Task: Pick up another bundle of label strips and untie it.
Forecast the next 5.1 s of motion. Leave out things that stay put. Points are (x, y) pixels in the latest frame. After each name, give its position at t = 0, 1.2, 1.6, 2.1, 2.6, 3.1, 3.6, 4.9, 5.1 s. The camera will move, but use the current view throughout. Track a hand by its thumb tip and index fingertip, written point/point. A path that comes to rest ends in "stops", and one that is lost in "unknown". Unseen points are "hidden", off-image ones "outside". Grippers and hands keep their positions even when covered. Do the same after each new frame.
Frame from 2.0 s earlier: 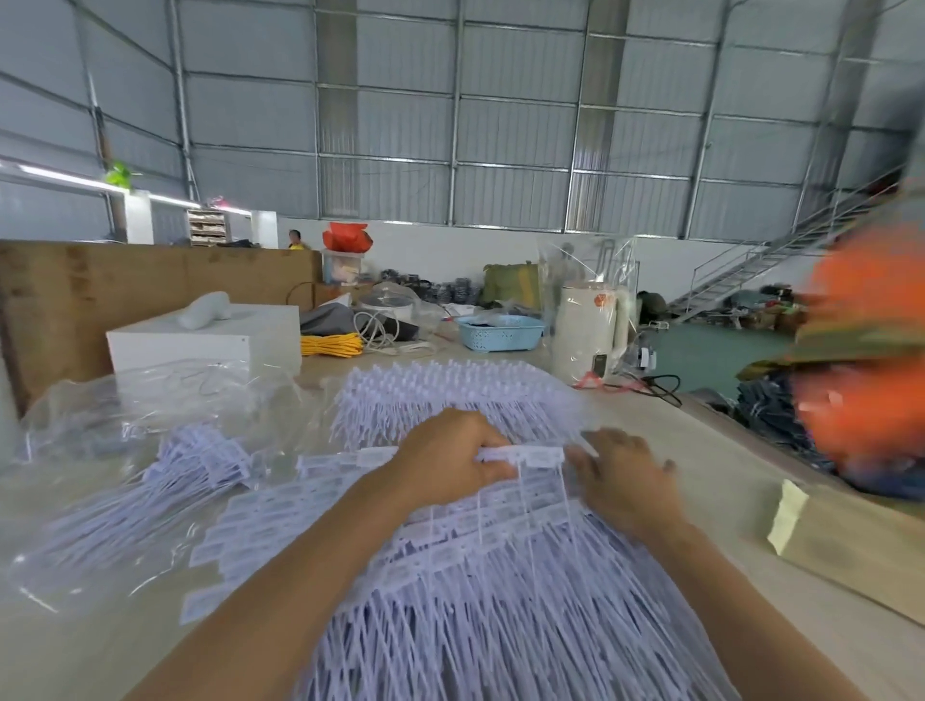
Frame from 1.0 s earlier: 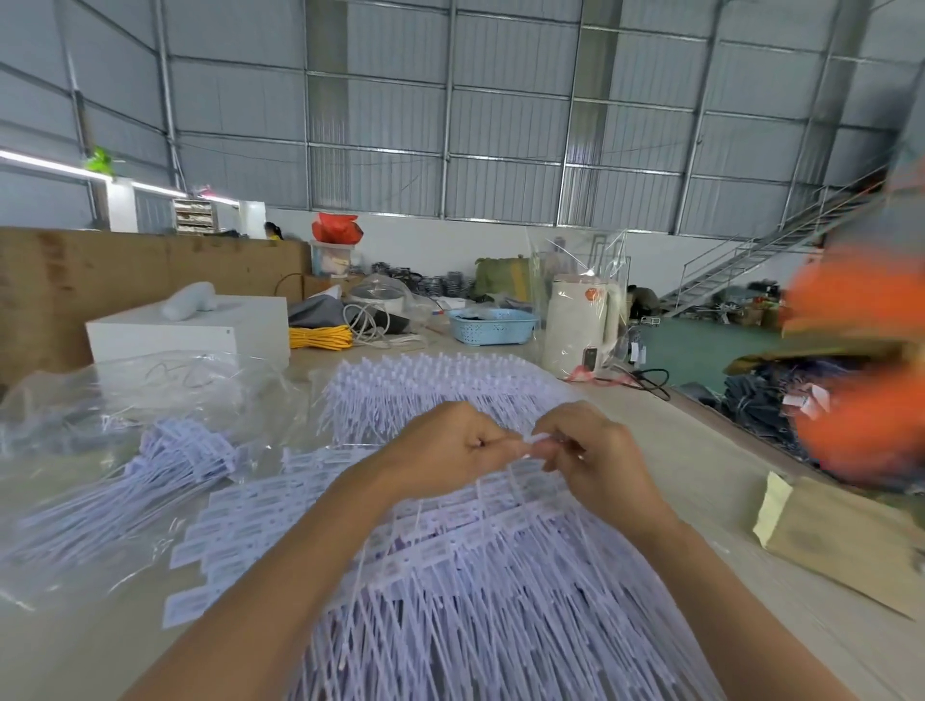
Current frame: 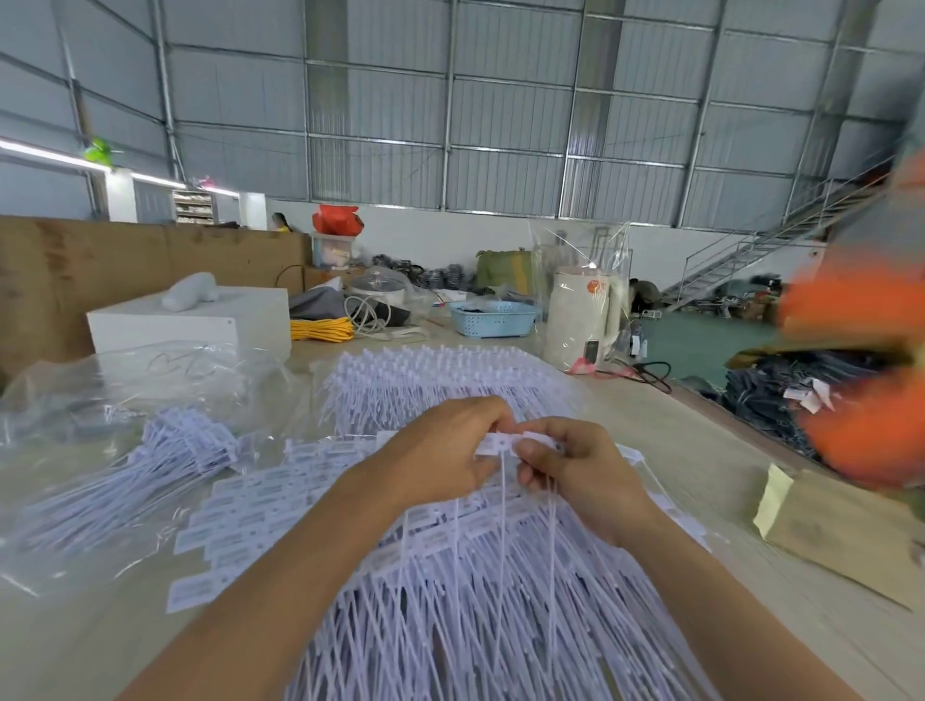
white plastic label tie strip: (503, 445) (487, 457) (491, 445) (481, 430) (476, 442) (438, 436) (444, 461) (478, 427) (475, 422)
left hand: (495, 451)/(509, 426) (505, 482)/(499, 452) (509, 474)/(488, 420) (490, 444)/(468, 440) (458, 441)/(460, 456) (429, 452)/(436, 462) (437, 460)/(446, 480) (464, 408)/(450, 437) (462, 410)/(453, 431)
right hand: (517, 442)/(504, 438) (553, 421)/(547, 426) (483, 442)/(491, 448) (481, 425)/(484, 422) (473, 447)/(478, 455) (475, 432)/(469, 440) (573, 370)/(573, 370) (472, 434)/(475, 435) (470, 426)/(476, 430)

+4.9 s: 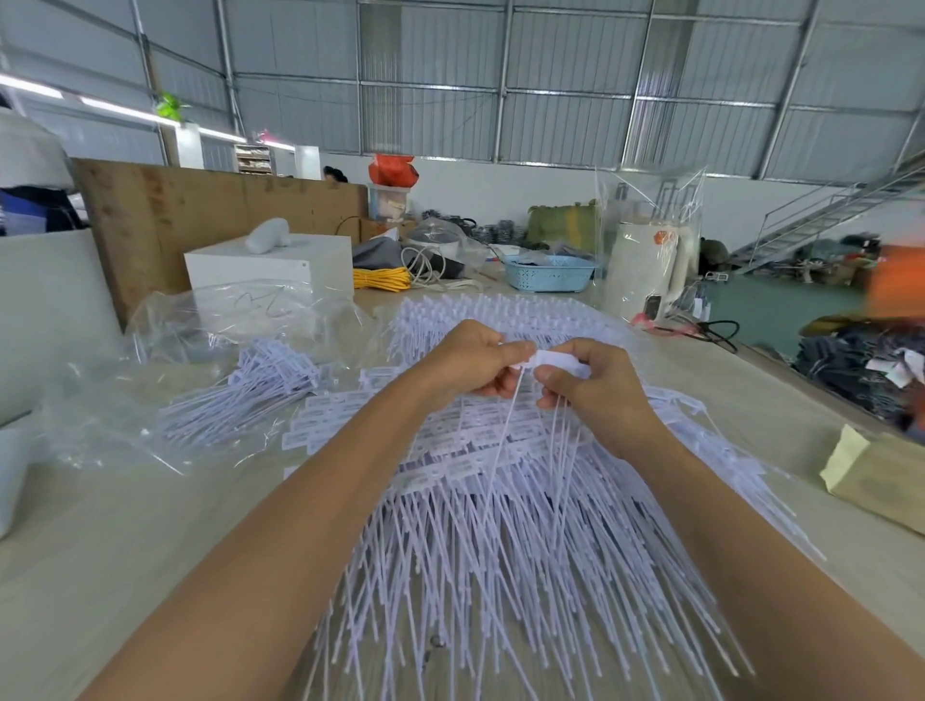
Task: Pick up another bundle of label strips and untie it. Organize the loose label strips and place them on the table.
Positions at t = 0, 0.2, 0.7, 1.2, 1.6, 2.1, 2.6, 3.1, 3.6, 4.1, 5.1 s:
white plastic label tie strip: (546, 363) (544, 358) (547, 352) (691, 326) (553, 355) (587, 346) (576, 310) (310, 342) (282, 370) hidden hidden
left hand: (532, 345)/(519, 371) (531, 347)/(521, 365) (523, 349)/(506, 348) (536, 327)/(511, 349) (546, 314)/(530, 361) (584, 299)/(568, 324) (578, 333)/(566, 331) (278, 360)/(280, 379) (257, 376)/(264, 381) (280, 350)/(278, 350) (489, 312)/(494, 305)
right hand: (539, 370)/(543, 369) (538, 362)/(545, 364) (542, 354)/(545, 353) (679, 294)/(683, 287) (551, 352)/(542, 356) (575, 323)/(568, 319) (595, 268)/(581, 275) (321, 305)/(323, 305) (329, 376)/(353, 370) (337, 354)/(356, 358) (617, 376)/(635, 371)

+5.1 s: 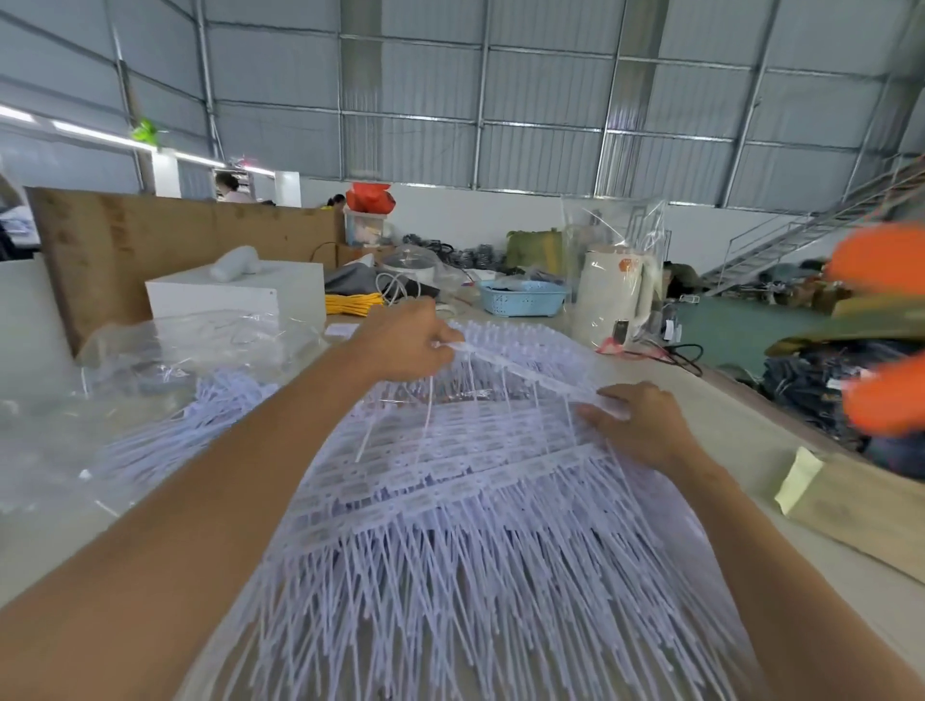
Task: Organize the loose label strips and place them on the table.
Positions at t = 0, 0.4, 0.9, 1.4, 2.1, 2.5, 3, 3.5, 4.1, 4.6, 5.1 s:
white plastic label tie strip: (499, 363) (459, 385) (445, 419) (490, 420) (537, 416) (563, 413) (554, 412) (536, 413) (537, 413) (524, 408) (508, 407)
left hand: (450, 342)/(456, 334) (381, 359)/(377, 374) (397, 384)/(418, 368) (509, 428)/(501, 374) (558, 422)/(554, 402) (568, 414)/(544, 435) (546, 420)/(564, 392) (529, 400)/(494, 422) (532, 404)/(507, 416) (507, 403)/(521, 424) (521, 421)/(501, 415)
right hand: (578, 404)/(597, 398) (572, 393)/(572, 380) (565, 435)/(554, 407) (562, 424)/(548, 401) (571, 410)/(571, 423) (583, 411)/(583, 417) (579, 391)/(581, 393) (554, 411)/(547, 407) (567, 419)/(554, 416) (670, 360)/(665, 350) (514, 405)/(518, 411)

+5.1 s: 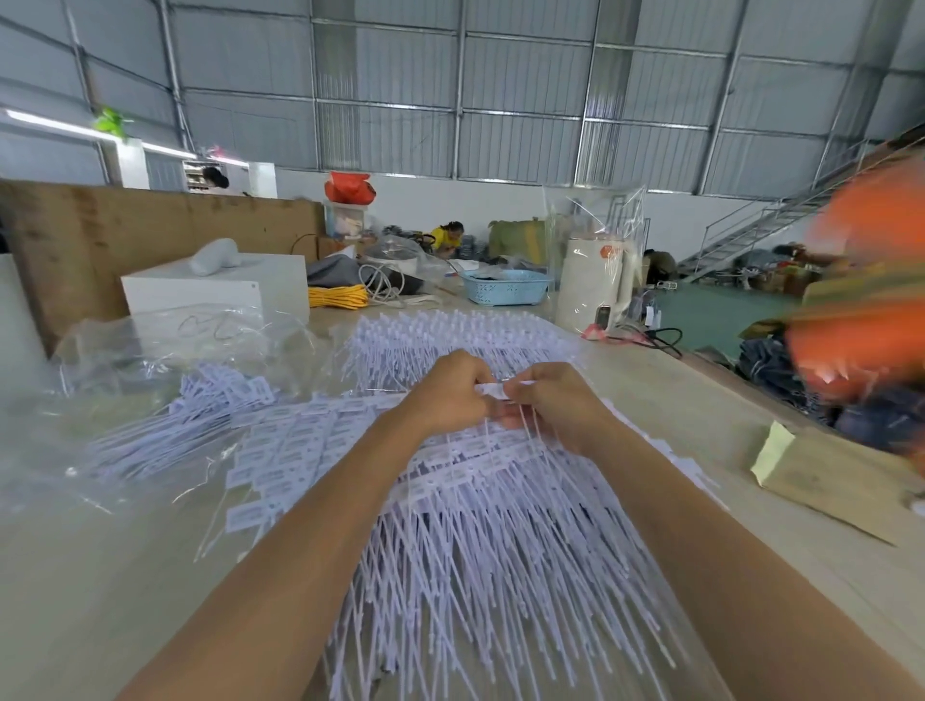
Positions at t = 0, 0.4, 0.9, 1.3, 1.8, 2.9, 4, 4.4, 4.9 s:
white plastic label tie strip: (496, 392) (488, 382) (494, 381) (481, 386) (485, 395) (485, 382) (461, 386) stops
left hand: (509, 404)/(490, 399) (481, 370)/(464, 395) (485, 368)/(467, 396) (480, 371)/(455, 387) (470, 391)/(485, 390) (469, 371)/(441, 384) (443, 398)/(453, 380) (434, 389)/(412, 414) (422, 387)/(402, 392)
right hand: (502, 389)/(506, 394) (496, 375)/(500, 377) (502, 384)/(503, 379) (568, 356)/(560, 353) (526, 325)/(520, 326) (492, 390)/(491, 384) (454, 394)/(454, 393) (455, 385)/(459, 385) (452, 394)/(458, 385)

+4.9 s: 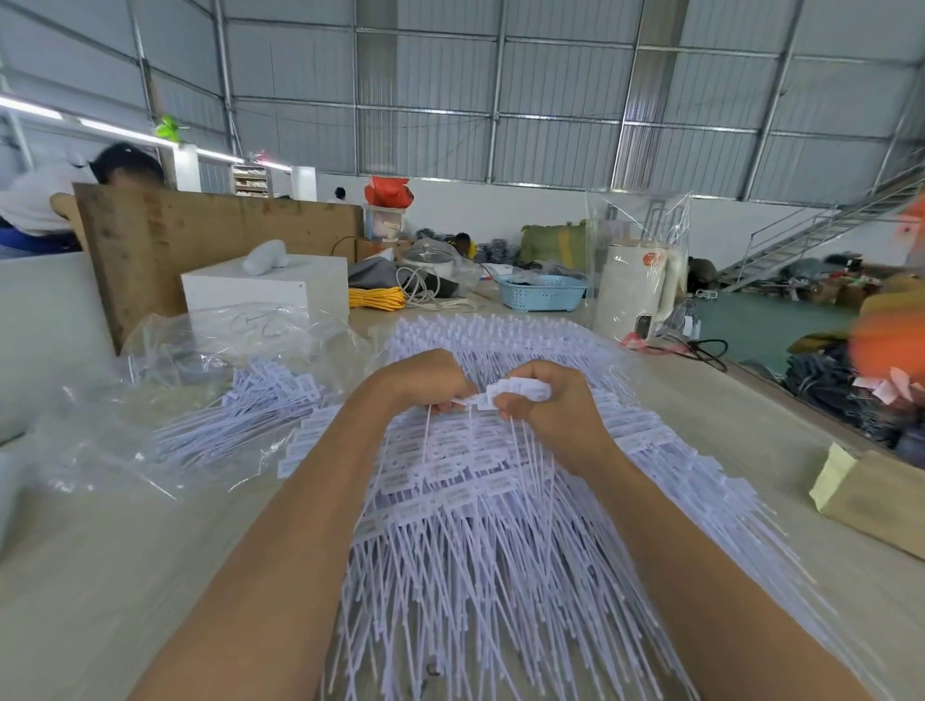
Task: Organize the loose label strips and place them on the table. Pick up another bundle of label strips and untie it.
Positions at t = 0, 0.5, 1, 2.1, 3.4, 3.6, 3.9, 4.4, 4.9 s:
white plastic label tie strip: (506, 392) (508, 384) (590, 348) (263, 379) hidden hidden hidden hidden hidden
white plastic label tie strip: hidden hidden hidden hidden (403, 406) (423, 407) (418, 354) (521, 378) (534, 407)
left hand: (466, 392)/(449, 396) (471, 389)/(449, 394) (518, 348)/(494, 378) (226, 400)/(242, 388) (365, 376)/(395, 372) (382, 407)/(385, 423) (382, 321)/(398, 333) (484, 378)/(471, 383) (534, 388)/(511, 421)
right hand: (497, 401)/(504, 392) (502, 388)/(505, 383) (585, 331)/(585, 325) (283, 376)/(291, 365) (418, 371)/(419, 361) (499, 390)/(494, 385) (539, 418)/(529, 412) (582, 370)/(549, 381) (546, 406)/(541, 409)

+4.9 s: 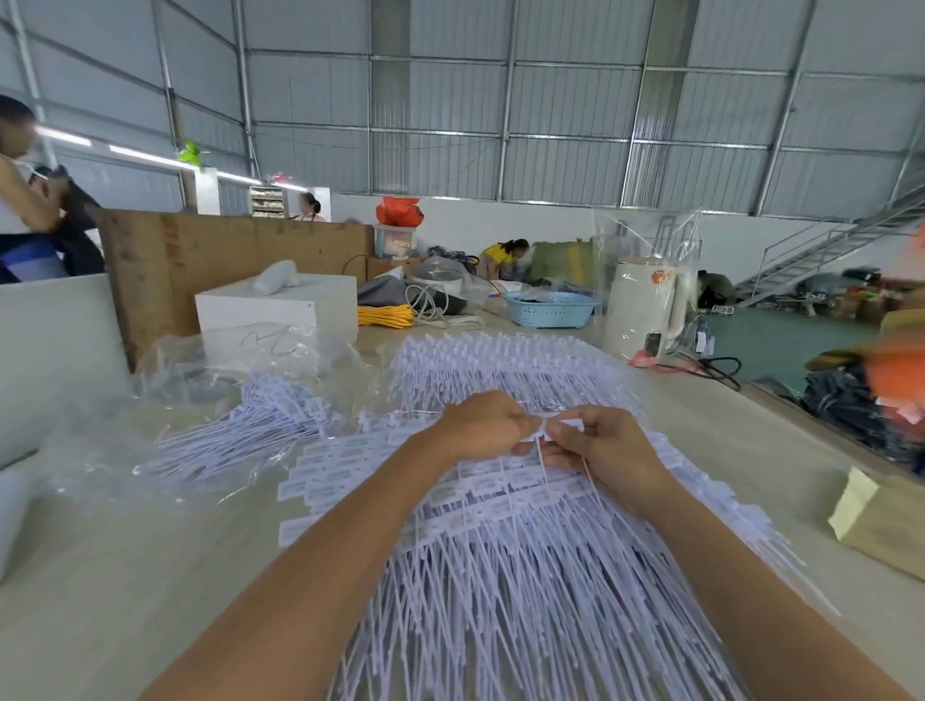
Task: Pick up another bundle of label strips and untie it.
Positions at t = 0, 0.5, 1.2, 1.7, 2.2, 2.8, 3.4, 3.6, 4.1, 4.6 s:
white plastic label tie strip: (538, 429) (539, 426) (521, 424) (506, 418) (516, 417) (511, 409) (521, 417) (517, 414) (525, 408) (524, 417)
left hand: (538, 410)/(514, 444) (536, 415)/(517, 434) (508, 424)/(514, 441) (506, 422)/(497, 411) (507, 402)/(480, 423) (495, 404)/(484, 418) (486, 426)/(505, 435) (512, 429)/(523, 408) (506, 409)/(492, 428) (501, 412)/(489, 417)
right hand: (549, 429)/(544, 432) (551, 428)/(548, 432) (569, 397)/(572, 401) (512, 420)/(511, 414) (523, 425)/(515, 418) (522, 422)/(509, 420) (546, 397)/(540, 397) (512, 410)/(511, 415) (519, 413)/(514, 399) (536, 428)/(530, 419)

